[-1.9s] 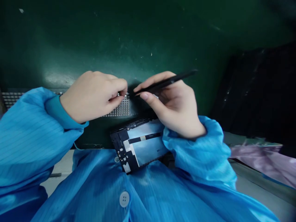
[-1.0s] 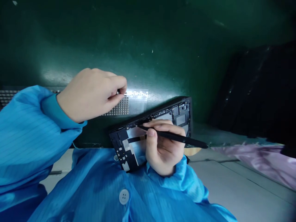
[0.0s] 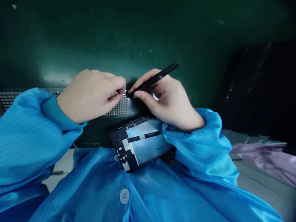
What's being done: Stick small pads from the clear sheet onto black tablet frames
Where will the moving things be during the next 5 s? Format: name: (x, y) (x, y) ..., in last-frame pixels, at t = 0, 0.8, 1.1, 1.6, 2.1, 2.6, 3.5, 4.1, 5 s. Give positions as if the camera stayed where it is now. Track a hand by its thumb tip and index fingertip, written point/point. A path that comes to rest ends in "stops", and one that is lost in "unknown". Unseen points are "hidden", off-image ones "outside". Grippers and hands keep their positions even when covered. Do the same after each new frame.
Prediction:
black tweezers: (154, 80) (208, 115) (154, 80) (173, 82) (210, 119) (153, 87) (227, 156) (217, 158) hidden
black tablet frame: (147, 137) (147, 137) (147, 137) (147, 137) (147, 137) (147, 137) (155, 133) (150, 130) outside
left hand: (118, 91)/(117, 94) (124, 91)/(115, 96) (119, 90)/(116, 95) (119, 91)/(116, 95) (124, 94)/(115, 96) (118, 93)/(115, 94) (166, 149)/(137, 122) (155, 143)/(139, 118) unknown
right hand: (129, 93)/(131, 90) (174, 111)/(178, 106) (132, 94)/(132, 90) (149, 93)/(147, 92) (183, 112)/(186, 109) (136, 100)/(132, 94) (206, 149)/(206, 148) (195, 150)/(200, 150) unknown

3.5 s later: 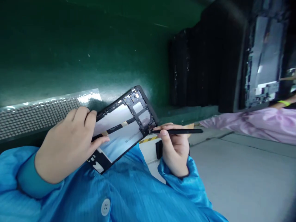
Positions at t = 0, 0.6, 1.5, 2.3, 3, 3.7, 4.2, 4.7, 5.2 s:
black tweezers: (177, 131) (172, 135) hidden (270, 85) (129, 89) (87, 90) (114, 128) (92, 95) (88, 93)
black tablet frame: (121, 128) (121, 126) outside outside outside hidden hidden hidden hidden
black tablet frame: (267, 59) (267, 59) (267, 59) (235, 58) (117, 130) stops
right hand: (162, 130)/(162, 129) (156, 133)/(157, 133) outside (241, 96)/(234, 101) (107, 101)/(106, 93) (80, 103)/(78, 102) (102, 128)/(98, 126) (82, 110)/(78, 106) (77, 106)/(80, 105)

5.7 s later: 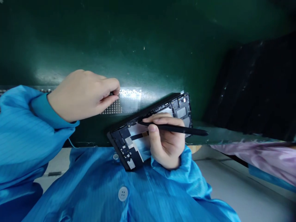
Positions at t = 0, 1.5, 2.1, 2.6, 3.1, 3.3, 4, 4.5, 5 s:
black tweezers: (173, 128) (204, 113) (144, 97) (169, 87) (209, 112) (206, 117) (142, 101) (235, 139) (233, 159)
left hand: (113, 93)/(110, 95) (119, 92)/(109, 95) (118, 96)/(112, 94) (117, 96)/(112, 94) (121, 96)/(108, 94) (120, 95)/(109, 94) (116, 96)/(113, 94) (141, 137)/(125, 120) (148, 153)/(134, 114)
right hand: (149, 124)/(151, 122) (178, 109)/(180, 107) (126, 106)/(122, 102) (146, 102)/(145, 99) (180, 106)/(184, 105) (178, 111)/(182, 108) (125, 111)/(123, 108) (211, 138)/(212, 133) (207, 151)/(213, 151)

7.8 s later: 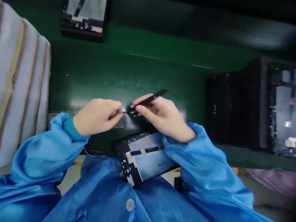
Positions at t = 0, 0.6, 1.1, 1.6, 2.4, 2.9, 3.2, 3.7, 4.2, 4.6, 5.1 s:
black tweezers: (148, 101) (133, 99) (151, 146) (157, 128) (155, 112) (158, 146) (155, 148) (149, 150) (150, 148) (160, 131) (140, 105)
right hand: (133, 110)/(132, 106) (123, 107)/(124, 106) (139, 145)/(139, 142) (138, 130)/(136, 123) (140, 117)/(141, 115) (144, 142)/(145, 138) (140, 147)/(140, 140) (137, 148)/(135, 143) (138, 147)/(136, 143) (143, 133)/(141, 127) (128, 114)/(128, 110)

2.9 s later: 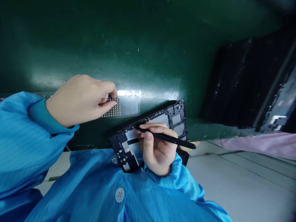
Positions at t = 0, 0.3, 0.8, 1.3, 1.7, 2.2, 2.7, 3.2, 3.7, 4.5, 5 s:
black tweezers: (166, 138) (162, 141) (155, 144) (156, 142) (178, 123) (143, 82) (213, 122) (195, 124) (143, 84) (204, 117) (205, 114)
right hand: (145, 132)/(149, 129) (141, 139)/(143, 133) (137, 140)/(136, 138) (138, 139)/(138, 137) (148, 125)/(148, 118) (125, 96)/(123, 90) (192, 114)/(193, 113) (172, 119)/(176, 115) (125, 98)/(123, 93) (186, 116)/(187, 114) (175, 112)/(177, 108)

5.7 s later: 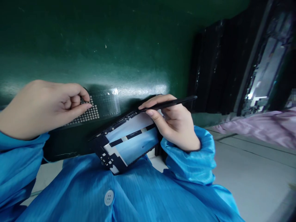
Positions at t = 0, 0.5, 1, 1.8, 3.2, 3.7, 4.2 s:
black tweezers: (167, 104) (111, 91) (122, 72) (210, 152) hidden hidden hidden
black tablet frame: (131, 134) (131, 134) (131, 134) (143, 135) hidden hidden hidden
black tablet frame: (268, 67) (268, 67) (268, 67) (268, 67) (268, 67) outside (225, 152)
left hand: (86, 105)/(84, 103) (89, 108)/(89, 104) (87, 101)/(86, 101) (136, 154)/(118, 124) (136, 160)/(154, 152) (234, 78)/(222, 65) (187, 141)/(182, 105)
right hand: (145, 112)/(143, 109) (97, 103)/(94, 99) (107, 82)/(110, 83) (191, 147)/(193, 147) unknown

